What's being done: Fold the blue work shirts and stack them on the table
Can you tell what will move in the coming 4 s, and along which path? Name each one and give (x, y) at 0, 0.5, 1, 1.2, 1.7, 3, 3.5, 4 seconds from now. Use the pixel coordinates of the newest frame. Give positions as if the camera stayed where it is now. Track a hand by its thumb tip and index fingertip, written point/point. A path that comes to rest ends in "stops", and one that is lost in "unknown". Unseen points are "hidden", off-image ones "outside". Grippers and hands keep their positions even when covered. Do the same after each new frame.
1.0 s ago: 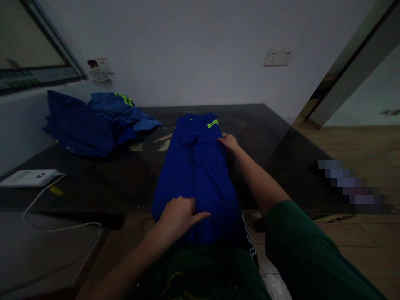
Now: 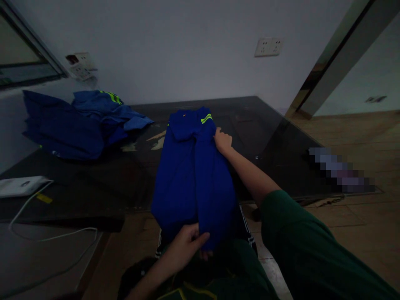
royal blue work shirt with neon stripes: (194, 171) (197, 172) (197, 176) (197, 177) (194, 173) (193, 151) stops
left hand: (213, 238)/(210, 248) (212, 152)/(214, 149) (226, 152)/(226, 143) (225, 151)/(226, 142) (194, 139)/(197, 133) (179, 124)/(178, 122) (174, 119)/(170, 116) (173, 125)/(170, 114)
right hand: (214, 137)/(218, 131) (253, 207)/(252, 219) (238, 220)/(242, 234) (239, 224)/(241, 236) (244, 220)/(249, 234) (207, 110)/(203, 111) (203, 109)/(204, 110) (203, 108)/(204, 107)

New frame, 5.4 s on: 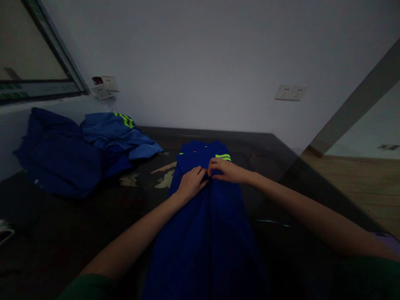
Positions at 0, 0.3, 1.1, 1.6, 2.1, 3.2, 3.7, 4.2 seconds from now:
royal blue work shirt with neon stripes: (204, 212) (206, 212) (206, 214) (205, 216) (206, 216) (210, 229) (208, 232) (209, 226)
left hand: (206, 181)/(206, 176) (205, 179)/(209, 177) (207, 182)/(208, 179) (203, 191)/(207, 186) (209, 198)/(209, 192) outside outside unknown
right hand: (214, 176)/(210, 177) (221, 180)/(218, 178) (213, 179)/(211, 183) (213, 182)/(208, 186) (209, 183)/(207, 182) (211, 181)/(209, 183) (208, 183)/(208, 182) (216, 174)/(213, 176)

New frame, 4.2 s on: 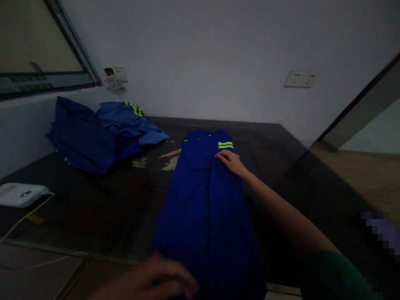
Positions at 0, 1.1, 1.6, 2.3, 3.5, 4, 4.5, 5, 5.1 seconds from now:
royal blue work shirt with neon stripes: (208, 202) (206, 195) (207, 196) (206, 195) (206, 193) (205, 195) (206, 201) stops
right hand: (216, 157)/(214, 159) (210, 167)/(209, 165) (211, 167)/(210, 166) (222, 151)/(218, 149) (211, 162)/(211, 162) (207, 165)/(208, 165) stops

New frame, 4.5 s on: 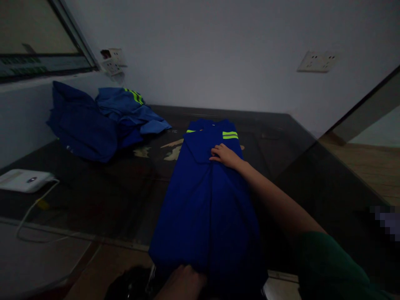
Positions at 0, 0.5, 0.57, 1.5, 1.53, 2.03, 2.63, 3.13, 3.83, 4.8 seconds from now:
royal blue work shirt with neon stripes: (209, 192) (208, 195) (208, 194) (207, 193) (207, 192) (208, 187) (208, 208) (207, 214) (213, 226) (221, 189)
right hand: (209, 159)/(212, 158) (209, 156)/(213, 157) (210, 156)/(213, 157) (209, 156)/(210, 152) (209, 155)/(209, 151) (204, 157)/(206, 147) (278, 254)/(266, 254) (258, 298)/(248, 272) outside unknown

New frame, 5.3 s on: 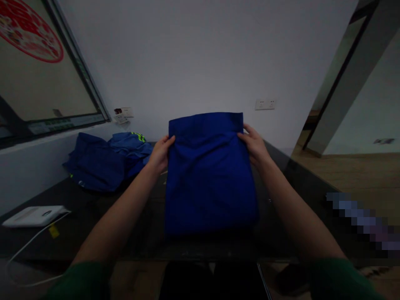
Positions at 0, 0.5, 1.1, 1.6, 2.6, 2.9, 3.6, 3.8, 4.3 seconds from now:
royal blue work shirt with neon stripes: (211, 177) (207, 195) (205, 195) (206, 196) (205, 193) (205, 192) (203, 193) (203, 188) (203, 192)
right hand: (234, 137)/(234, 128) (225, 165)/(225, 160) (222, 168)/(218, 163) (213, 166)/(212, 162) (229, 180)/(228, 176) (230, 179)/(227, 175) (229, 180)/(226, 177) (219, 181)/(215, 176) (222, 202)/(216, 190)

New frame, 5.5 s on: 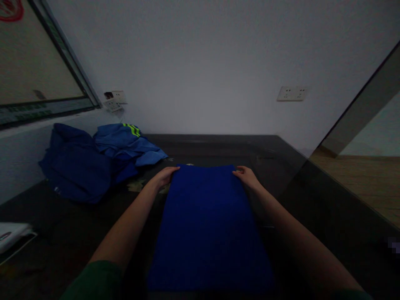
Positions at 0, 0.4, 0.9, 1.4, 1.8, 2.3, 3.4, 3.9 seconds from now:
royal blue work shirt with neon stripes: (208, 219) (209, 216) (207, 216) (206, 216) (206, 214) stops
left hand: (184, 168)/(183, 172) (182, 163)/(180, 167) (180, 167)/(180, 166) (180, 169)/(179, 167) (178, 169)/(177, 168) (179, 170)/(176, 161) (203, 195)/(205, 184) (190, 202)/(195, 189)
right hand: (233, 172)/(235, 168) (234, 170)/(233, 162) (233, 173)/(232, 165) (231, 172)/(231, 169) (232, 171)/(231, 167) (232, 169)/(230, 160) (211, 194)/(212, 181) (231, 203)/(227, 190)

